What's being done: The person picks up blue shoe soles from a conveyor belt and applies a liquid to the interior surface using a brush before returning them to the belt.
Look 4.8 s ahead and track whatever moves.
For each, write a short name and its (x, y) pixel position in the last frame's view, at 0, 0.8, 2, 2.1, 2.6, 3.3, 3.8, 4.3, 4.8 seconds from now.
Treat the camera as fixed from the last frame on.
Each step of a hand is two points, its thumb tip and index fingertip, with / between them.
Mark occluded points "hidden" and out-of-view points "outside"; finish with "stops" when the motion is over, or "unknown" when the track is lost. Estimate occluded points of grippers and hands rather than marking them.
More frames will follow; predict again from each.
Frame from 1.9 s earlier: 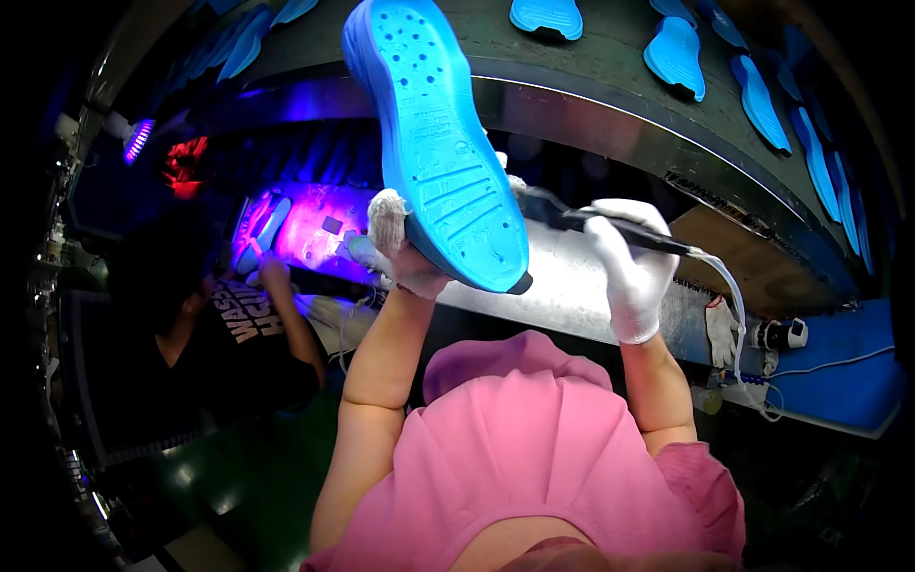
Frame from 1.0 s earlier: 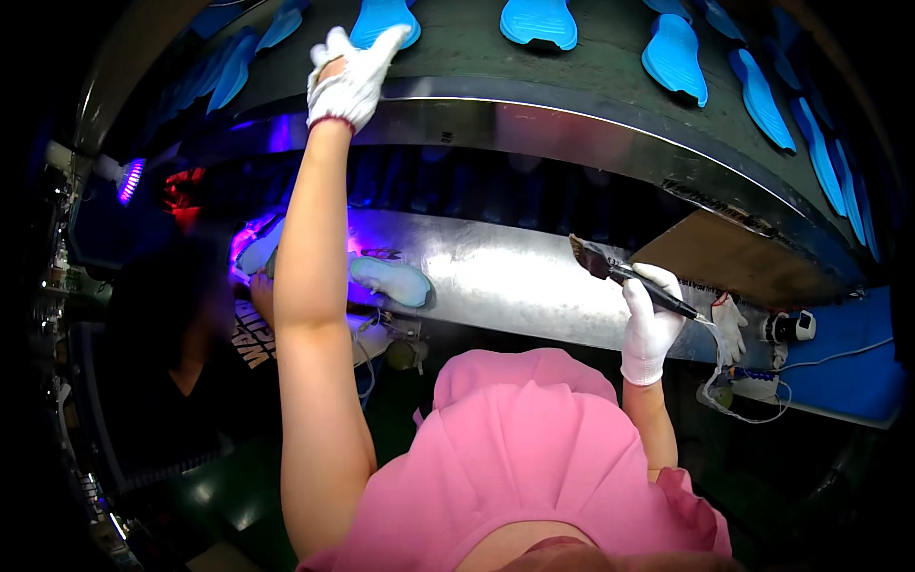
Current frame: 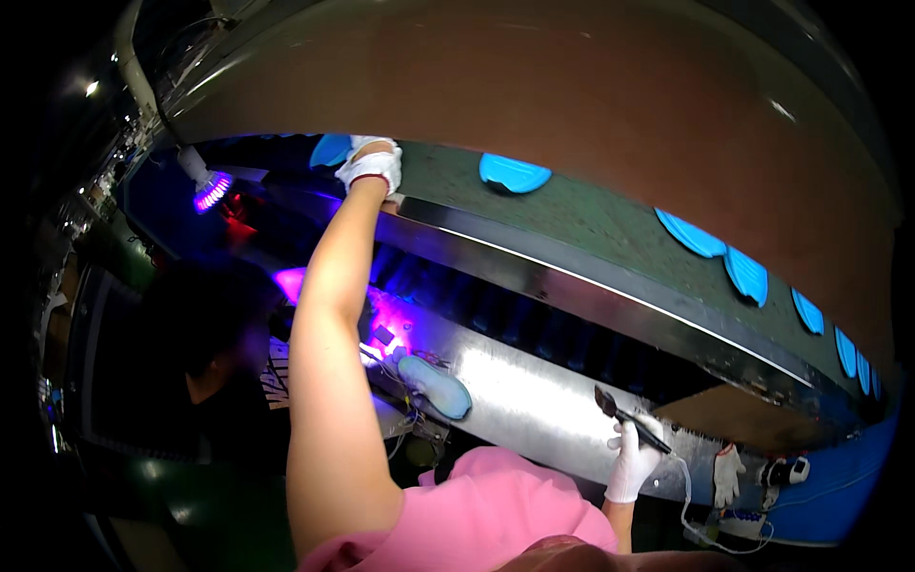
black brush with feed tube: (631, 420) (647, 389) (599, 434) (594, 443) (608, 427) (565, 462) (577, 460) (606, 446) (633, 437)
blue shoe sole: (332, 149) (434, 159) (589, 345) (591, 352) (596, 352) (604, 374) (596, 384) (582, 372) (577, 335)
left hand: (385, 151)/(379, 141) (476, 209)/(460, 198) (527, 359)/(592, 350) (528, 362)/(599, 355) (517, 342)/(607, 339) (555, 317)/(601, 342) (577, 330)/(586, 351) (565, 307)/(577, 348) (508, 311)/(585, 329)
right hand: (628, 421)/(635, 414) (645, 392)/(649, 381) (601, 416)/(607, 409) (599, 425)/(607, 418) (587, 440)/(597, 432) (565, 469)/(559, 466) (580, 462)/(582, 455) (604, 453)/(604, 445) (604, 438)/(613, 428)

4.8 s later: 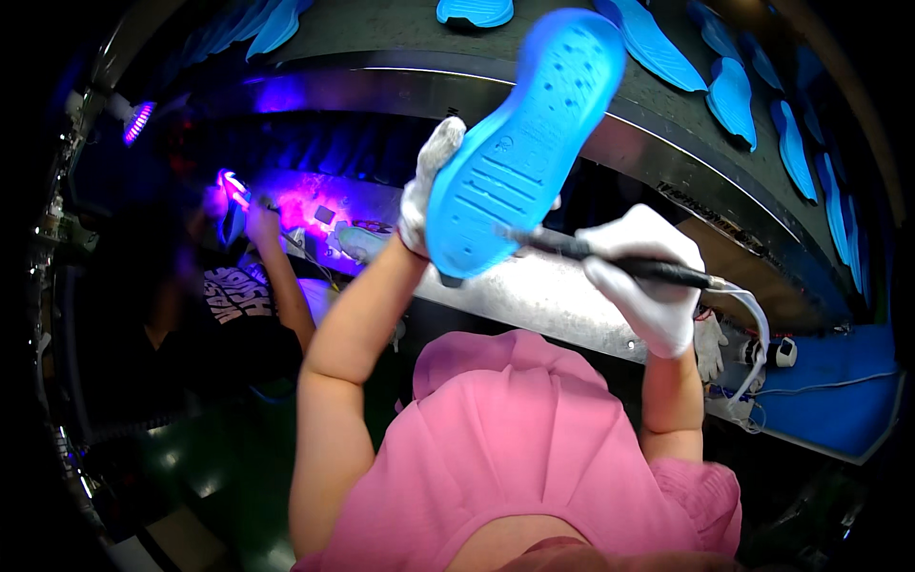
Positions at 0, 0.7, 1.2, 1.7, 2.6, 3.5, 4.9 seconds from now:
black brush with feed tube: (608, 256) (615, 251) (613, 259) (628, 231) (591, 230) (566, 238) (507, 292)
blue shoe sole: (523, 146) outside outside stops
blue shoe sole: (276, 29) (276, 29) (286, 19) (357, 64) (507, 159) (509, 152) (492, 201)
left hand: (437, 122)/(534, 147) outside (269, 60)/(265, 55) (268, 131)/(293, 93) (421, 176)/(519, 160) (428, 148)/(542, 159) (500, 158)/(523, 143)
right hand: (573, 261)/(580, 241) (599, 256)/(615, 236) (599, 261)/(611, 248) (630, 229)/(630, 221) (546, 237)/(555, 217) (519, 261)/(531, 236) (519, 300)/(502, 292)

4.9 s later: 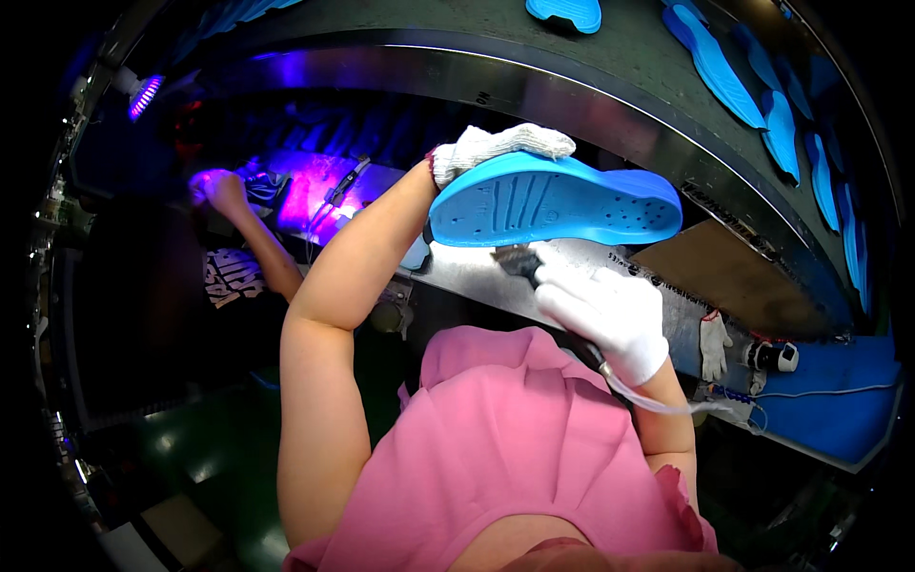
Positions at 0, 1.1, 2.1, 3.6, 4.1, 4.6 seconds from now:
black brush with feed tube: (555, 297) (602, 258) (630, 279) (639, 256) (624, 240) (646, 215)
blue shoe sole: (563, 13) (563, 13) outside (613, 15) stops
blue shoe sole: (555, 204) outside outside stops
blue shoe sole: hidden outside outside hidden outside (380, 70)
left hand: (548, 157)/(567, 143) (436, 36)/outside (587, 28)/(595, 8) (300, 24)/(291, 13) (338, 18)/(329, 15) (308, 100)/(397, 77)
right hand: (565, 305)/(552, 297) (570, 269)/(588, 243) (612, 282)/(630, 269) (644, 261)/(646, 253) (620, 239)/(626, 230) (651, 213)/(648, 209)

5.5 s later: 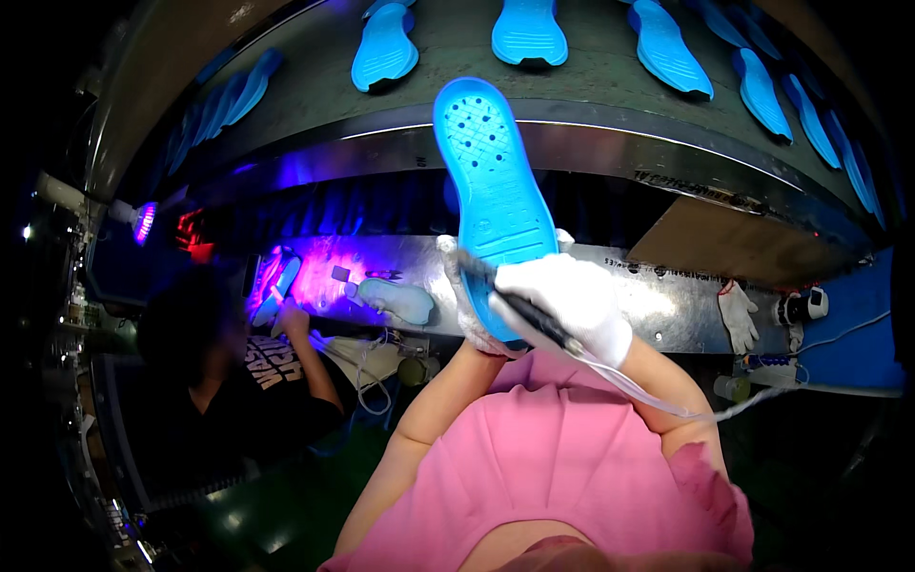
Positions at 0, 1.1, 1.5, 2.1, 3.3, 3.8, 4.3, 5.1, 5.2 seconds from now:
black brush with feed tube: (520, 303) (502, 331) (531, 315) (556, 300) (593, 230) (594, 236) (592, 269) (618, 239) (635, 230)
blue shoe sole: (495, 207) (520, 237) (513, 244) (493, 230) (403, 205) (370, 206) hidden hidden hidden
blue shoe sole: hidden hidden hidden hidden (256, 86) (256, 86) (256, 86) (288, 80) (309, 87)
left hand: (432, 249)/(523, 217) (469, 190)/(534, 210) (481, 188)/(512, 211) (444, 172)/(503, 215) (464, 277)/(423, 263) (378, 269)/(414, 197) (341, 76)/(327, 39) (295, 118)/(288, 119) (312, 142)/(311, 144)
right hand: (514, 290)/(512, 277) (511, 337)/(495, 325) (527, 325)/(514, 310) (575, 304)/(558, 300) (573, 231)/(579, 212) (574, 241)/(581, 223) (578, 275)/(590, 260) (610, 239)/(618, 234) (630, 226)/(634, 223)

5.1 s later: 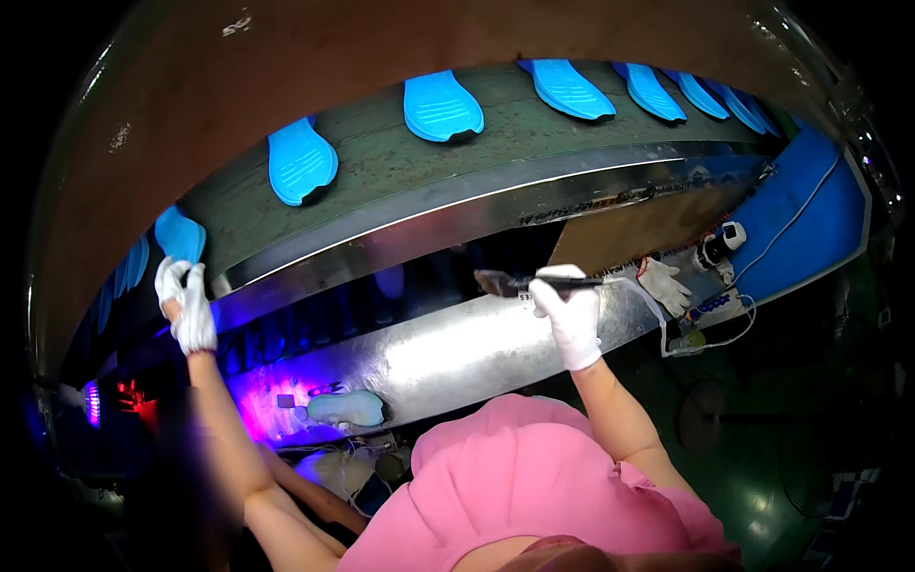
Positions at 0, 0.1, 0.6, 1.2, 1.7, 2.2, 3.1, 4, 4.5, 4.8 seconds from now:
black brush with feed tube: (538, 283) (550, 269) (521, 266) (481, 303) (477, 362) (461, 426) (437, 431) (475, 384) (480, 375) (486, 356)
blue shoe sole: (180, 236) (205, 249) (299, 332) (408, 314) (392, 319) (388, 314) (405, 362) (361, 359) (309, 382) (165, 296)
left hand: (195, 266)/(189, 268) (222, 292)/(221, 294) (270, 342)/(345, 278) (357, 348)/(421, 294) (347, 339)/(442, 284) (341, 311)/(431, 272) (379, 354)/(389, 311) (303, 301)/(380, 297) (264, 361)/(343, 337) (130, 291)/(191, 233)
right hand: (531, 286)/(536, 278) (544, 267)/(547, 262) (530, 256)/(523, 252) (454, 313)/(457, 299) (458, 381)/(453, 366) (446, 420)/(442, 413) (446, 429)/(433, 427) (477, 398)/(464, 399) (476, 402)/(471, 380) (476, 383)/(484, 352)

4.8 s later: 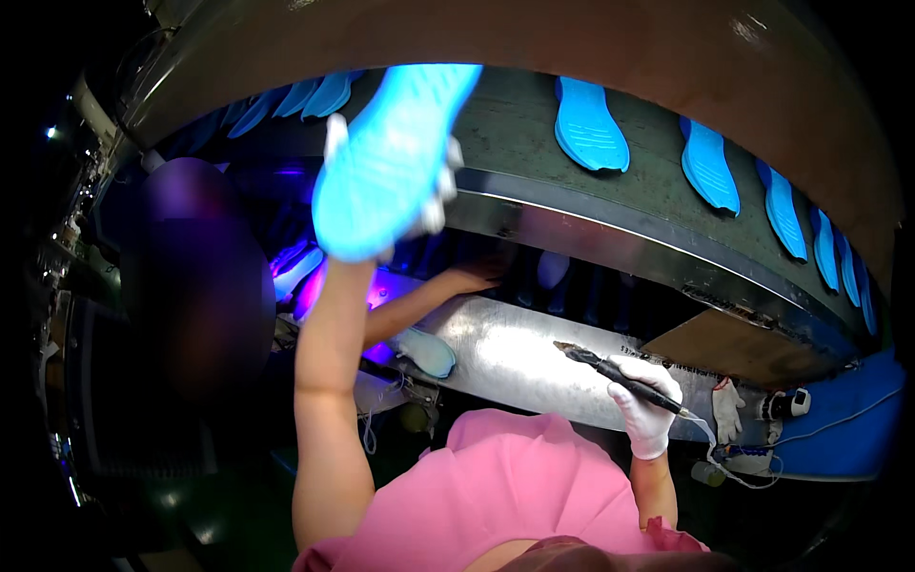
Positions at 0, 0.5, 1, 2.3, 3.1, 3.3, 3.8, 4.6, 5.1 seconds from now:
black brush with feed tube: (622, 376) (618, 381) (622, 369) (629, 289) (601, 336) (623, 325) (557, 391) (531, 408) (548, 401)
blue shoe sole: (396, 154) hidden hidden (417, 48) (417, 48) hidden hidden hidden hidden
blue shoe sole: (329, 94) (335, 104) (354, 102) (513, 260) (574, 287) (561, 273) (526, 257) (565, 324) (547, 311)
left hand: (329, 125)/(431, 118) (322, 118)/(312, 111) (353, 125)/(352, 117) (434, 274)/(538, 262) (495, 297)/(582, 295) (480, 285)/(571, 280) (454, 261)/(555, 256) (527, 275)/(545, 265) (531, 258)/(538, 247)
right hand: (603, 393)/(621, 372) (599, 390)/(615, 375) (612, 372)/(623, 360) (623, 295)/(630, 285) (591, 339)/(601, 330) (579, 348)/(595, 333) (528, 382)/(541, 365) (538, 409)/(531, 400) (562, 402)/(560, 395)

